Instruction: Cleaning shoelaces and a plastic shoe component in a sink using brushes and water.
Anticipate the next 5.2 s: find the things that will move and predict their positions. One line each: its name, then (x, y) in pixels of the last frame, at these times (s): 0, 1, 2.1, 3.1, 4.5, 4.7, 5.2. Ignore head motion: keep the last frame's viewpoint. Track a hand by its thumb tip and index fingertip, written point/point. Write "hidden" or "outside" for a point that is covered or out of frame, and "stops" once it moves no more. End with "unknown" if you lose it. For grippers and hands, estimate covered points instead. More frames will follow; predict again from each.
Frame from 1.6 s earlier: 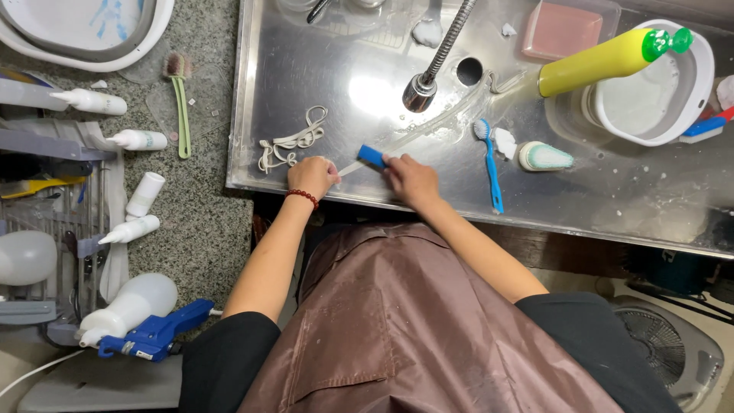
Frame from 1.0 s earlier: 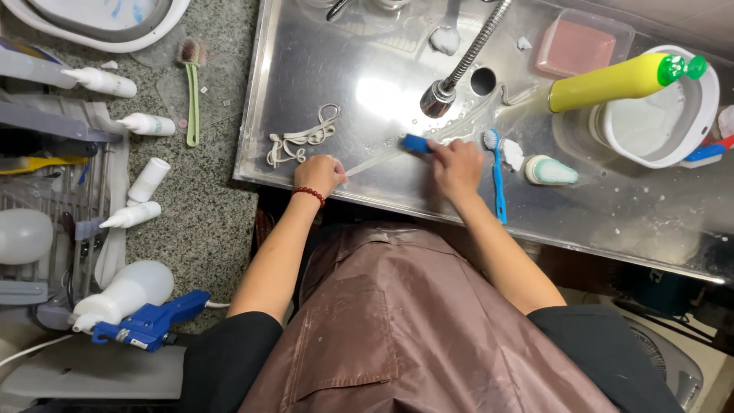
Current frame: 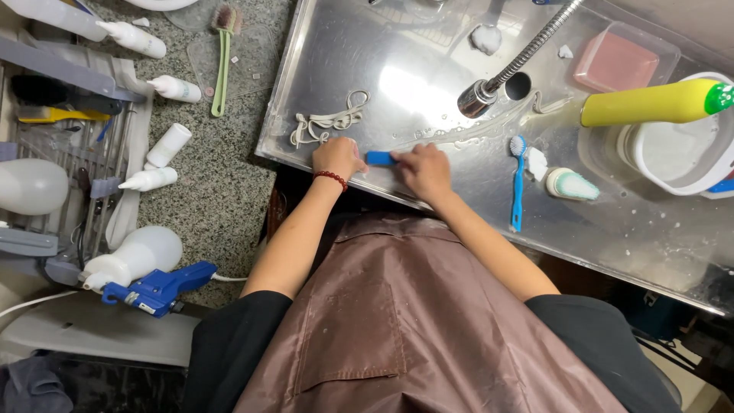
blue scrub brush with red handle: (385, 158) (417, 151) (437, 145) (409, 148) (465, 145) (413, 154) (461, 141)
bunch of long wet white shoelaces: (453, 137) (444, 129) (453, 133) (465, 129) (483, 134) (467, 141) (436, 144)
left hand: (365, 172)/(355, 161) (366, 171)/(346, 160) (341, 173)/(336, 165) (370, 161)/(370, 159) (361, 157)/(365, 158) (391, 159)/(389, 158) (388, 160)/(386, 159)
right hand: (402, 167)/(394, 156) (427, 162)/(425, 151) (443, 158)/(445, 146) (420, 150)/(416, 141) (473, 154)/(478, 142) (421, 154)/(428, 149) (465, 140)/(477, 140)

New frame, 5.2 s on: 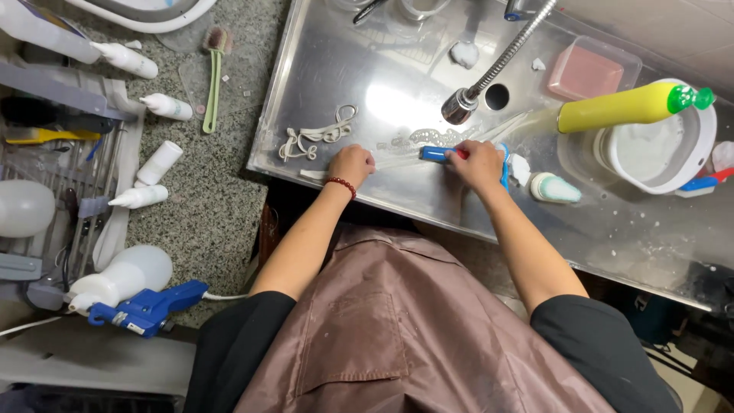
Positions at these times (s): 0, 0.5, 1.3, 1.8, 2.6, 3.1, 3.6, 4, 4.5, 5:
blue scrub brush with red handle: (442, 155) (407, 167) (462, 148) (440, 159) (417, 169) (460, 157) (472, 149) (454, 151) (418, 153) (393, 159)
bunch of long wet white shoelaces: (417, 158) (437, 156) (421, 156) (416, 155) (392, 165) (386, 161) (386, 158) (380, 157) (375, 160) (368, 164)
left hand: (373, 174)/(370, 173) (373, 172)/(371, 172) (375, 170)/(380, 164) (384, 169)/(381, 170) (352, 168)/(357, 167) (333, 164)/(338, 164) (330, 167)/(335, 166) (330, 165)/(333, 167) (359, 164)/(359, 164) (357, 166)/(357, 165)
right hand: (445, 154)/(456, 154) (418, 166)/(431, 164) (465, 149)/(461, 162) (444, 163)/(451, 166) (435, 166)/(442, 167) (466, 160)/(471, 164) (477, 153)/(483, 160) (459, 153)/(466, 156) (417, 155)/(431, 160) (395, 159)/(413, 162)

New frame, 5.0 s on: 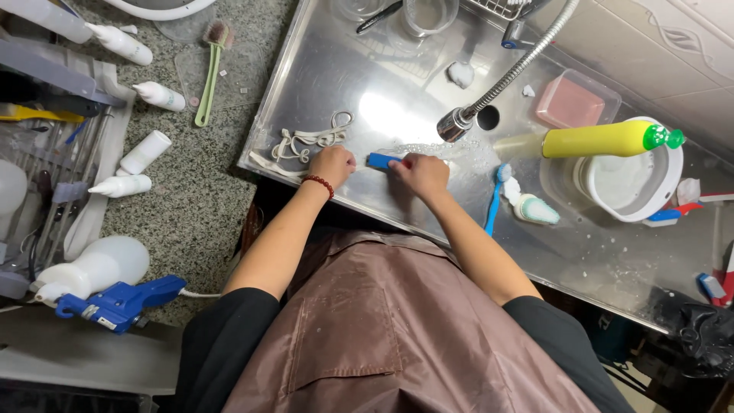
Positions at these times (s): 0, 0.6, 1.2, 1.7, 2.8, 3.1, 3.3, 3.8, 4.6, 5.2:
blue scrub brush with red handle: (389, 163) (450, 155) (468, 152) (440, 157) (441, 167) (457, 162) (463, 172) (440, 172) (444, 159) (434, 172)
bunch of long wet white shoelaces: (364, 166) (375, 158) (376, 169) (393, 166) (393, 172) (397, 174) (363, 185) (366, 181) (368, 173) (367, 179)
left hand: (352, 168)/(352, 167) (346, 168)/(344, 168) (339, 178)/(338, 178) (385, 175)/(386, 175) (380, 176)/(381, 175) (386, 181)/(385, 179) (417, 189)/(426, 172) (418, 206)/(429, 171) stops
right hand: (391, 164)/(408, 168) (450, 158)/(463, 165) (470, 154)/(475, 169) (445, 159)/(451, 171) (452, 164)/(461, 175) (462, 169)/(464, 182) (461, 182)/(459, 188) (439, 181)/(447, 166) stops

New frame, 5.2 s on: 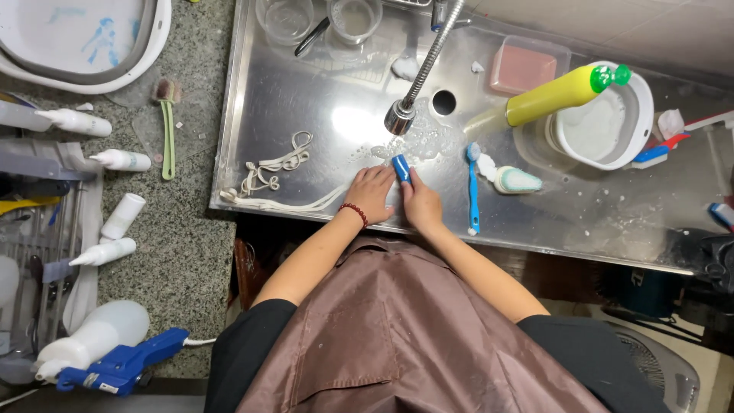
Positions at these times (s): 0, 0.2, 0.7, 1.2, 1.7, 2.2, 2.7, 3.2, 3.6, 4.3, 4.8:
blue scrub brush with red handle: (403, 172) (402, 170) (399, 171) (399, 172) (403, 151) (409, 137) (399, 154) (395, 169) (412, 145) (411, 152) (410, 152)
right hand: (408, 177)/(415, 163) (407, 176)/(414, 162) (406, 176)/(411, 162) (404, 175)/(410, 162) (406, 158)/(411, 149) (410, 151)/(416, 139) (402, 166)/(404, 153) (405, 167)/(409, 157) (410, 159)/(415, 150) (410, 165)/(414, 156) (409, 169)/(414, 161)

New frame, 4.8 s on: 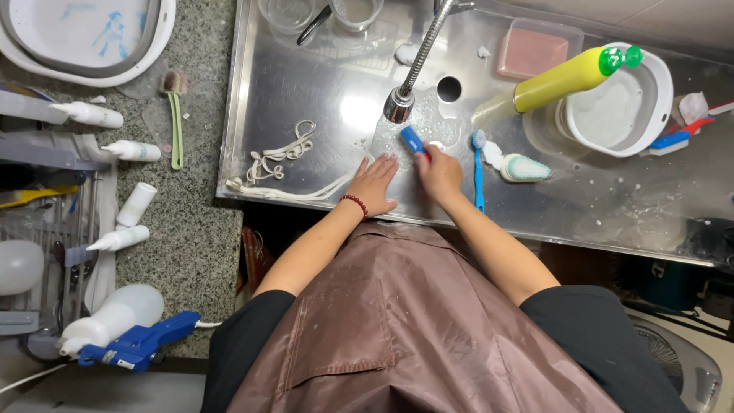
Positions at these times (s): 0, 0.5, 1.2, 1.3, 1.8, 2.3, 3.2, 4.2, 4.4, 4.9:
blue scrub brush with red handle: (415, 143) (411, 144) (409, 158) (404, 148) (414, 142) (413, 154) (401, 166) (410, 156) (402, 165) (398, 166)

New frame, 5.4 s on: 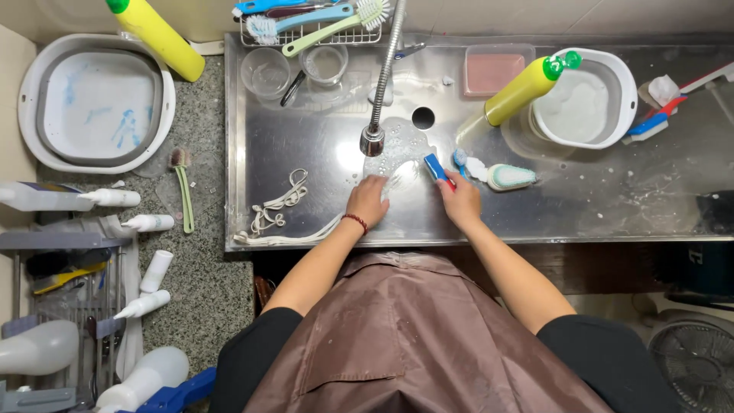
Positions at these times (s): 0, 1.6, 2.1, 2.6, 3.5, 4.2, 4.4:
blue scrub brush with red handle: (438, 171) (455, 189) (460, 186) (446, 187) (425, 169) (428, 169) (416, 169)
bunch of long wet white shoelaces: (336, 223) (476, 87) (447, 131) (412, 152) (407, 173) stops
left hand: (389, 203)/(387, 177) (480, 31)/(487, 23) (396, 204)/(403, 204) (338, 227)/(342, 224) (325, 228)/(328, 225) (325, 236)/(322, 232) (321, 232)/(318, 225)
right hand: (439, 179)/(445, 169) (456, 199)/(456, 191) (461, 198)/(461, 191) (441, 196)/(446, 191) (428, 182)/(441, 159) (425, 180)/(437, 176) (414, 181)/(426, 173)

